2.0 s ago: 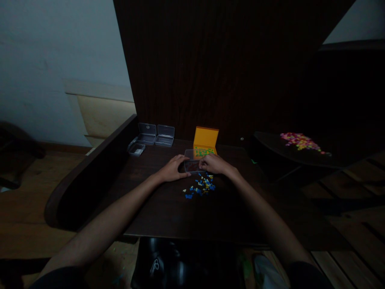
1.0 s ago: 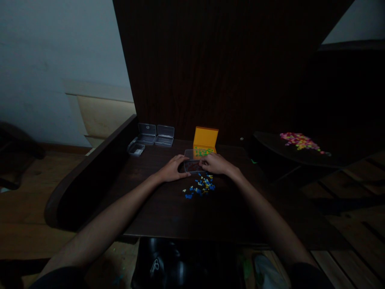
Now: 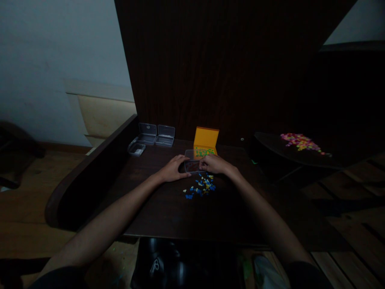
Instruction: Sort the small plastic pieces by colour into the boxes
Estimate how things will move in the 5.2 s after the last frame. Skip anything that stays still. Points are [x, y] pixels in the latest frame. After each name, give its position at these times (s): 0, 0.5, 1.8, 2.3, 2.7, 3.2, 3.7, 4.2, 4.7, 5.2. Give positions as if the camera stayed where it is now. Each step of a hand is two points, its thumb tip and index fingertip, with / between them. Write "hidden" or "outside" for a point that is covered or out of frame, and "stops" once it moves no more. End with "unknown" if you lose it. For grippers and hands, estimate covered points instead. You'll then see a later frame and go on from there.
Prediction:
right hand: [203, 167]/[201, 170] [203, 166]/[202, 167] [200, 167]/[198, 168] [200, 166]/[198, 166] [191, 179]/[188, 179] [183, 193]/[182, 192] [202, 168]/[199, 169] [202, 167]/[198, 169] [216, 165]/[211, 166] [215, 172]/[209, 171]

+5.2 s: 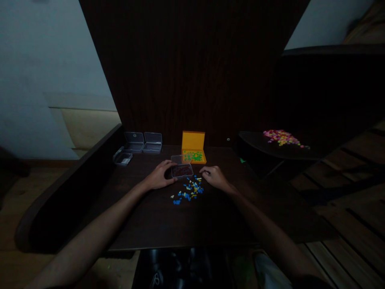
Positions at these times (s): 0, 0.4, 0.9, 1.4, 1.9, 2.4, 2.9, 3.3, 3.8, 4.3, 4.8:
clear plastic box with brown pieces: [182, 168] [171, 162] [170, 158] [173, 154] [173, 150] stops
clear hinged plastic box: [153, 144] [153, 144] [153, 144] [153, 144] [153, 144] [153, 143] [152, 149] [174, 148] [190, 162] [194, 157] [191, 161]
left hand: [176, 179]/[177, 166] [165, 174]/[167, 161] [164, 168]/[163, 157] [165, 161]/[164, 159] [167, 157]/[165, 156] [158, 154]/[157, 150] [154, 159]/[158, 157] [178, 165]/[184, 160] [184, 177]/[196, 173] [184, 175]/[181, 158] [185, 173]/[183, 154]
right hand: [204, 174]/[199, 174] [205, 173]/[199, 174] [204, 174]/[198, 174] [203, 174]/[197, 174] [202, 175]/[197, 176] [202, 174]/[197, 175] [203, 174]/[197, 175] [201, 172]/[199, 160] [195, 177]/[200, 157] [200, 171]/[207, 153] [197, 174]/[200, 158]

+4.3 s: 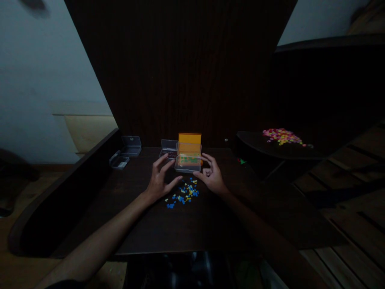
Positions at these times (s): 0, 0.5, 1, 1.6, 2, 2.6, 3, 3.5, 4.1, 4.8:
clear hinged plastic box: [188, 159] [185, 164] [177, 163] [177, 164] [186, 171] [186, 172] [183, 170] [184, 170] [175, 164] [176, 165]
left hand: [179, 177]/[174, 161] [179, 175]/[177, 157] [176, 176]/[171, 154] [174, 176]/[169, 154] [185, 185]/[181, 160] [184, 185]/[179, 159] [181, 182]/[175, 157] [181, 183]/[175, 158] [173, 174]/[166, 153] [174, 175]/[167, 153]
right hand: [195, 173]/[202, 155] [191, 176]/[195, 160] [195, 183]/[193, 177] [194, 181]/[193, 182] [191, 177]/[189, 176] [193, 175]/[189, 172] [193, 180]/[190, 178] [190, 189]/[186, 174] [192, 183]/[190, 176] [192, 182]/[191, 182]

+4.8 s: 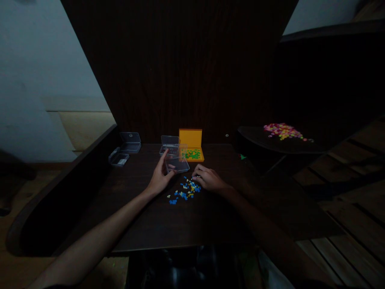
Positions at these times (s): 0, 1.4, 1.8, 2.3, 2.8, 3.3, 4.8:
clear hinged plastic box: [177, 161] [189, 169] [179, 161] [172, 159] [171, 158] [178, 163] [179, 164]
left hand: [176, 171]/[168, 150] [185, 183]/[182, 158] [177, 172]/[169, 151] [170, 166]/[163, 154] [175, 168]/[164, 153] [178, 173]/[171, 157] [178, 174]/[173, 159]
right hand: [194, 178]/[192, 178] [193, 173]/[188, 173] [198, 169]/[192, 168] [185, 185]/[182, 180] [185, 185]/[182, 181] [190, 178]/[184, 166] [187, 183]/[183, 173]

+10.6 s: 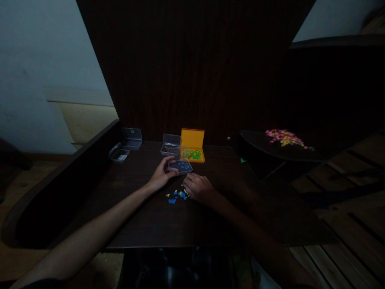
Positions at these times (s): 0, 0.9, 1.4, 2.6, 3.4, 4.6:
right hand: [184, 186]/[185, 187] [186, 186]/[184, 185] [191, 185]/[184, 184] [186, 186]/[184, 188] [189, 173]/[187, 173] [198, 178]/[198, 180]

